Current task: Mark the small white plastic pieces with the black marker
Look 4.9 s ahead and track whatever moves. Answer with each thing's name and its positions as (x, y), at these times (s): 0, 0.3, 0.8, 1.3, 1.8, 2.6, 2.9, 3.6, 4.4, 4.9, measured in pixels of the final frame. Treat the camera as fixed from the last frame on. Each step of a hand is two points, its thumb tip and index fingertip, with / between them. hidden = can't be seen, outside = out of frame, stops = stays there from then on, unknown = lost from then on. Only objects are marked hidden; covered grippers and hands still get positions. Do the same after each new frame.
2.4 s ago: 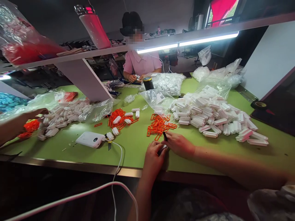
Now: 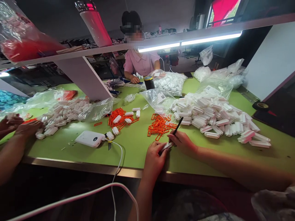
black marker: (177, 127) (178, 126) (172, 128) (180, 129) (180, 130) (180, 129) (180, 129) (168, 134) (180, 128) (175, 133)
right hand: (168, 134)/(170, 142) (168, 134)/(170, 140) (164, 137)/(168, 142) (168, 135)/(171, 141) (169, 137)/(172, 142) (168, 139)/(172, 138) (168, 139)/(172, 138) (166, 143)/(166, 142) (169, 138)/(173, 137) (168, 143)/(169, 143)

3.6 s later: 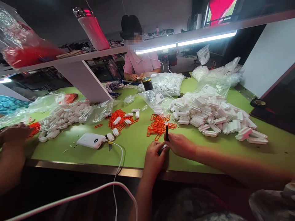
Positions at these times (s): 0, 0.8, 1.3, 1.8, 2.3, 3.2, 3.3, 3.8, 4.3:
black marker: (167, 134) (178, 127) (174, 133) (177, 127) (177, 127) (171, 132) (176, 128) (177, 128) (168, 137)
right hand: (165, 143)/(165, 142) (168, 138)/(172, 137) (168, 142)/(168, 143) (168, 138)/(171, 137) (167, 139)/(171, 137) (166, 142)/(168, 142) (166, 139)/(170, 139) (166, 139)/(170, 137) (164, 144)/(166, 145)

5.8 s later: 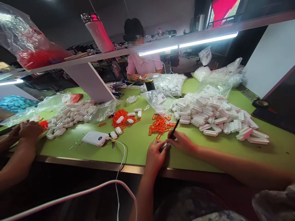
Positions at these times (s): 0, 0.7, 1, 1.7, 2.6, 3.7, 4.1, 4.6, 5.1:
black marker: (174, 130) (176, 128) (175, 130) (176, 128) (170, 135) (169, 134) (175, 129) (175, 129) (171, 136)

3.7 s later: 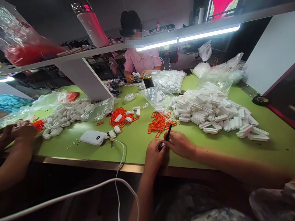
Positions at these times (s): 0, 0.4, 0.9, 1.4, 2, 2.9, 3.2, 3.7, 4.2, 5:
black marker: (169, 133) (174, 127) (174, 128) (171, 134) (170, 136) (174, 129) (171, 131) (178, 126) stops
small white plastic piece: (163, 144) (166, 143) (166, 144) (163, 144) (163, 145) (165, 144) (164, 144) (169, 142) stops
right hand: (164, 140)/(165, 141) (165, 138)/(167, 137) (165, 138)/(168, 137) (164, 141)/(165, 141) (164, 142)/(164, 143) (165, 138)/(166, 138) (164, 140)/(165, 140) (167, 136)/(170, 136) stops

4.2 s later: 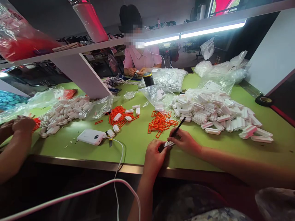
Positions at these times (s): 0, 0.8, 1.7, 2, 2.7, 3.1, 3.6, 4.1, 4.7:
black marker: (178, 128) (178, 127) (178, 129) (178, 129) (178, 127) (177, 128) (172, 134) (178, 127) (170, 135)
right hand: (167, 138)/(171, 137) (167, 138)/(170, 137) (167, 138)/(170, 138) (167, 138)/(170, 138) (166, 137)/(170, 137) (167, 139)/(170, 138) (165, 141)/(167, 141) (168, 139)/(170, 138) (165, 142)/(166, 143)

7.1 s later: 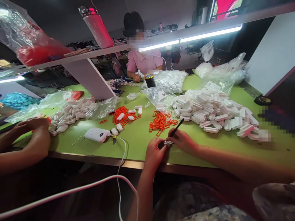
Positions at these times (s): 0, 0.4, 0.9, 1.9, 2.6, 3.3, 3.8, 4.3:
black marker: (176, 128) (176, 128) (173, 133) (178, 127) (174, 131) (173, 123) (170, 139) (188, 97)
small white plastic piece: (168, 142) (168, 142) (166, 143) (169, 141) (167, 143) (169, 141) (170, 140) (195, 100)
right hand: (166, 137)/(169, 137) (167, 137)/(169, 137) (165, 139)/(166, 140) (167, 136)/(169, 136) (165, 138)/(167, 139) (171, 129)/(169, 133) (172, 142)/(171, 140) (186, 107)/(186, 103)

